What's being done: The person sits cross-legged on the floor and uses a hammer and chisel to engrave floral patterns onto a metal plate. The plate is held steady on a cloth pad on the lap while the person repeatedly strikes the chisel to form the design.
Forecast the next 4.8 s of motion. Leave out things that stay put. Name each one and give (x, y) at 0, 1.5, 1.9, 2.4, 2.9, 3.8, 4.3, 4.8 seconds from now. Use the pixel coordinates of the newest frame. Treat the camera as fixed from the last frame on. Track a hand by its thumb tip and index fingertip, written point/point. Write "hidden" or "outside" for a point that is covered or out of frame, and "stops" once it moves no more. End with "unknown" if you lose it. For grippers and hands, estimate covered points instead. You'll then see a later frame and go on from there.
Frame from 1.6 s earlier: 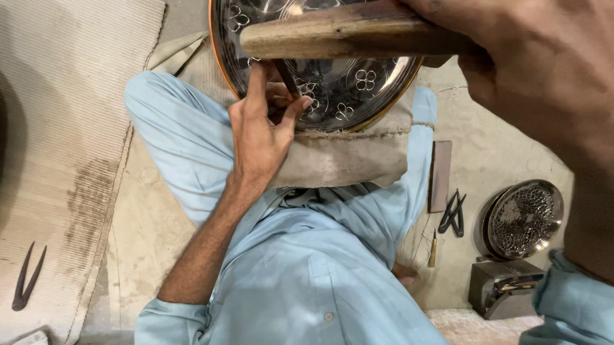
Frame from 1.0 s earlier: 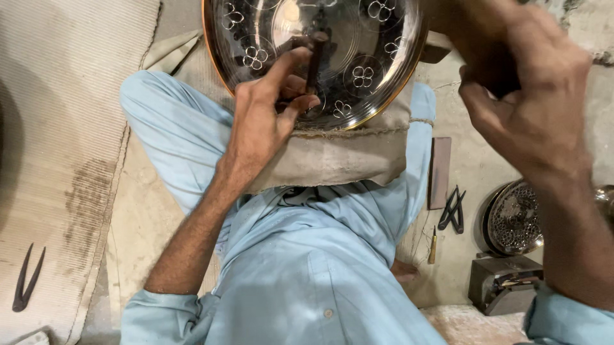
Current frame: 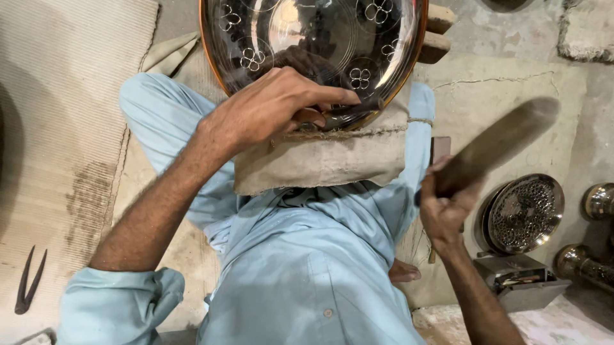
wooden mallet stick: (489, 149) (455, 53) (407, 35) (373, 23) (384, 27) (504, 73) (432, 158) (454, 118)
dark metal chisel: (350, 111) (312, 71) (280, 75) (278, 84) (299, 75) (342, 92) (355, 111) (355, 97)
left hand: (315, 109)/(353, 94) (307, 98)/(311, 55) (299, 95)/(271, 54) (300, 101)/(269, 65) (306, 96)/(295, 62) (325, 111)/(349, 74) (317, 112)/(355, 95) (325, 107)/(362, 85)
right hand: (429, 173)/(443, 149) (462, 94)/(473, 37) (452, 75)/(433, 4) (426, 25)/outside (451, 39)/outside (459, 130)/(474, 98) (426, 174)/(439, 149) (436, 170)/(464, 142)

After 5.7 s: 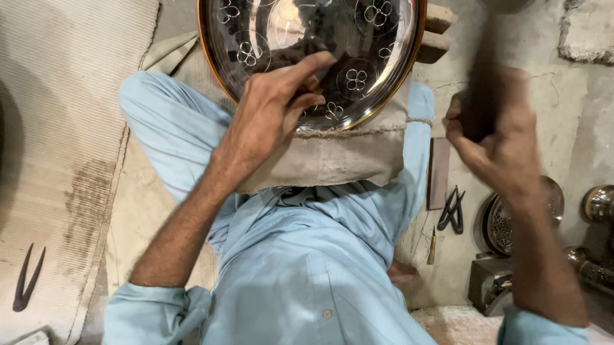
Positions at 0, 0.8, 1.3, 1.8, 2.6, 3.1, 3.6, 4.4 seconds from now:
wooden mallet stick: (487, 72) (424, 20) (363, 28) (367, 25) (425, 53) (439, 101) (426, 129) (442, 117)
dark metal chisel: (326, 77) (284, 75) (285, 82) (294, 76) (333, 73) (344, 91) (346, 96) (363, 97)
left hand: (319, 99)/(330, 57) (304, 96)/(276, 57) (307, 99)/(267, 59) (313, 96)/(290, 64) (321, 101)/(326, 54) (329, 112)/(353, 72) (319, 110)/(357, 84) (330, 102)/(369, 84)
right hand: (454, 122)/(468, 77) (443, 53)/outside (439, 35)/outside (438, 33)/outside (480, 90)/(474, 34) (476, 128)/(483, 96) (445, 170)/(456, 131) (454, 151)/(473, 123)

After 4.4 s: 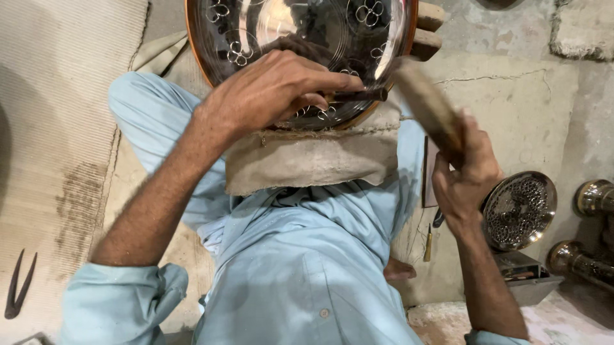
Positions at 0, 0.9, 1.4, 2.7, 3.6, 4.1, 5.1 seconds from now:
wooden mallet stick: (434, 115) (490, 32) (427, 11) (391, 25) (506, 56) (455, 91) (485, 85)
dark metal chisel: (355, 96) (299, 60) (276, 71) (299, 66) (330, 71) (340, 64) (337, 74)
left hand: (323, 102)/(360, 83) (306, 89)/(293, 45) (300, 87)/(274, 59) (308, 88)/(296, 55) (322, 99)/(333, 55) (323, 89)/(341, 45) (319, 94)/(341, 55)
right hand: (446, 148)/(464, 121) (474, 57)/(473, 20) (452, 34)/outside (467, 42)/outside (462, 96)/(466, 74) (447, 141)/(474, 98) (453, 122)/(462, 93)

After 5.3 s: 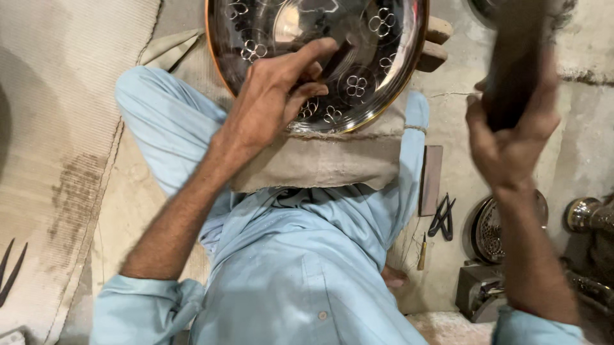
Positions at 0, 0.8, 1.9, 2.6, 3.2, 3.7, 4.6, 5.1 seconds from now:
wooden mallet stick: (516, 62) (398, 22) (450, 12) (381, 25) (406, 32) (421, 40) (462, 74) (469, 131)
dark metal chisel: (334, 62) (299, 64) (283, 70) (299, 69) (309, 67) (326, 63) (344, 65) (363, 91)
left hand: (325, 89)/(334, 41) (306, 85)/(287, 39) (308, 85)/(276, 53) (318, 88)/(292, 51) (317, 87)/(301, 43) (322, 91)/(319, 44) (328, 88)/(349, 48) (334, 94)/(374, 75)
right hand: (483, 103)/(523, 45) (493, 36)/outside (471, 28)/(459, 14) (475, 41)/(450, 12) (498, 58)/(481, 17) (488, 72)/(484, 19) (490, 122)/(498, 81) (456, 131)/(477, 111)

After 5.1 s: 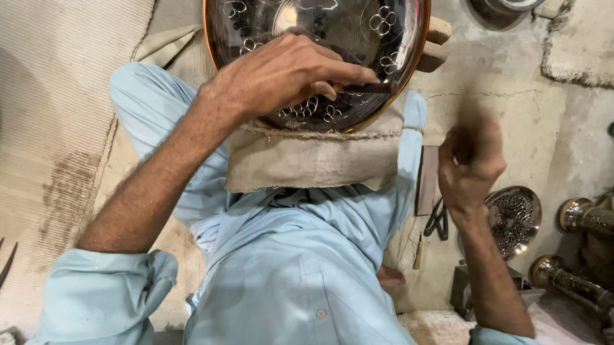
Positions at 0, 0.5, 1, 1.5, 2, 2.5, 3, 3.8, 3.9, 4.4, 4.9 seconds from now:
wooden mallet stick: (467, 129) (434, 86) (437, 43) (525, 17) (377, 12) (347, 21) (357, 21) (469, 2) (377, 15) (406, 17) (420, 21)
dark metal chisel: (365, 88) (360, 74) (335, 53) (298, 45) (289, 54) (281, 67) (278, 63) (287, 53) (293, 55) (303, 48) (313, 53)
left hand: (336, 91)/(375, 72) (335, 84)/(371, 56) (321, 77)/(334, 29) (308, 73)/(288, 30) (306, 75)/(277, 37) (304, 74)/(269, 53) (301, 71)/(251, 42) (310, 73)/(281, 41) (312, 71)/(279, 38) (317, 73)/(293, 29) (320, 77)/(302, 31)
right hand: (455, 129)/(476, 109) (464, 111)/(483, 81) (492, 74)/(498, 29) (497, 38)/(499, 14) (476, 24)/(441, 6) (456, 24)/(427, 5) (459, 20)/(428, 4) (445, 14)/outside (445, 12)/outside (481, 33)/(466, 3) (489, 49)/(484, 9)

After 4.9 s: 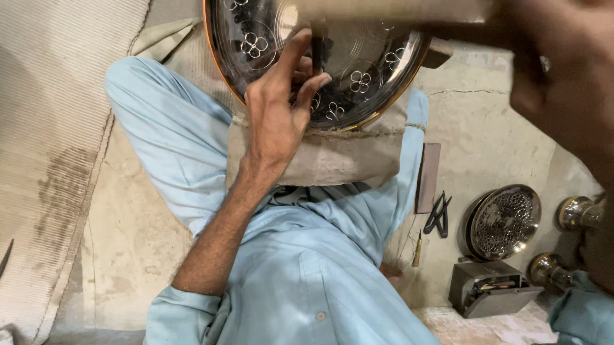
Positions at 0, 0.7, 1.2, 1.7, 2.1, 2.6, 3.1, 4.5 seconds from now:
wooden mallet stick: (436, 17) (517, 35) (443, 48) (450, 63) (489, 95) (501, 162) (450, 134) (412, 135)
dark metal chisel: (318, 50) (332, 46) (344, 52) (348, 65) (364, 70) (353, 47) (370, 75) (371, 94)
left hand: (325, 76)/(306, 26) (328, 77)/(326, 30) (331, 82)/(339, 35) (330, 89)/(352, 40) (329, 95)/(362, 57) (330, 76)/(356, 30) (333, 89)/(376, 62) (352, 78)/(384, 78)
right hand: (512, 51)/(509, 6) (516, 67)/(499, 14) (501, 77)/(497, 19) (485, 89)/(494, 42) (467, 123)/(479, 74) (410, 162)/(421, 158) (425, 152)/(446, 140) (409, 166)/(422, 157)

